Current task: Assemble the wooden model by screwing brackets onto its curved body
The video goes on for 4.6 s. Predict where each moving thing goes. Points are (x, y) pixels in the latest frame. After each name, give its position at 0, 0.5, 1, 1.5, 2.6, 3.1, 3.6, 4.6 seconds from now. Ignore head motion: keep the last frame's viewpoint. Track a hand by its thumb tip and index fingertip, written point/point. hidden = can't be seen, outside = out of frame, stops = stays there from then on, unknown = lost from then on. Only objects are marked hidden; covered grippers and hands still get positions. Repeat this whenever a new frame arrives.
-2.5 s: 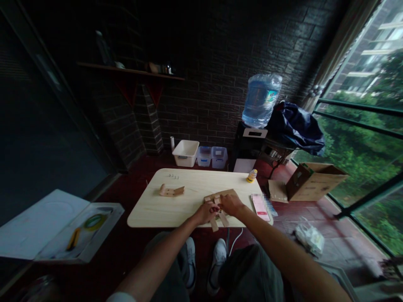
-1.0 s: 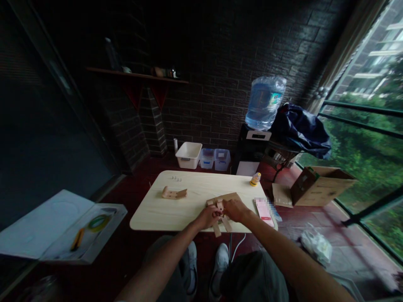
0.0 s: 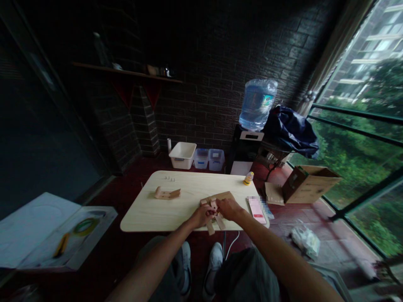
left hand: (214, 217)/(216, 215) (214, 217)/(216, 214) (213, 217)/(216, 213) (213, 217)/(216, 213) (210, 218)/(214, 213) (211, 218)/(215, 213) (211, 216)/(215, 212) (206, 215)/(205, 213)

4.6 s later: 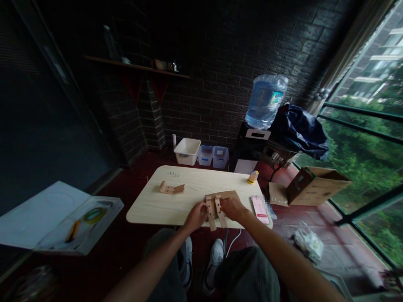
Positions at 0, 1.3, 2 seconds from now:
left hand: (209, 211)/(209, 209) (214, 204)/(210, 198) (216, 204)/(208, 198)

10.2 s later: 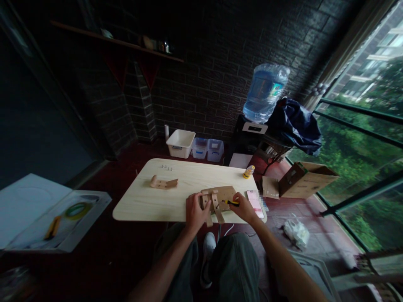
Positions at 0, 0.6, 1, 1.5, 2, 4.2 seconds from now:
yellow and black screwdriver: (232, 202) (231, 207) (232, 207) (232, 211) (235, 210) (229, 196)
left hand: (210, 202)/(205, 196) (222, 203)/(223, 202) (223, 200)/(225, 198) (225, 204)/(227, 205) (232, 204)/(230, 204) unknown
right hand: (231, 205)/(232, 201) (234, 209)/(230, 207) (233, 210)/(229, 206) (233, 214)/(231, 207) (235, 214)/(233, 207) (229, 198)/(228, 197)

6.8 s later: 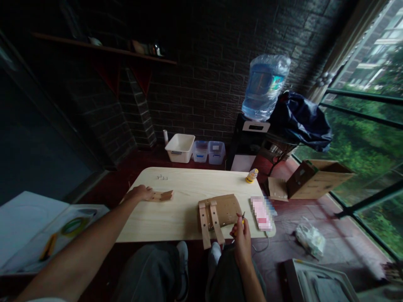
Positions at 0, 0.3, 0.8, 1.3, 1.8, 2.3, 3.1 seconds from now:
yellow and black screwdriver: (242, 222) (239, 227) (237, 222) (242, 208) (241, 196) (242, 191) (243, 195)
wooden hook bracket with two holes: (159, 195) (158, 196) (175, 176) (222, 192) (224, 188) (225, 188) (226, 193)
left hand: (156, 189)/(147, 193) (151, 189)/(146, 192) (170, 171)/(166, 175) (215, 184)/(215, 183) (214, 185)/(214, 185) (216, 187)/(214, 186) (214, 196)/(216, 190)
right hand: (240, 220)/(236, 216) (241, 220)/(236, 216) (237, 218)/(232, 216) (245, 204)/(238, 203) (242, 190)/(238, 190) (240, 187)/(236, 188) (238, 192)/(235, 198)

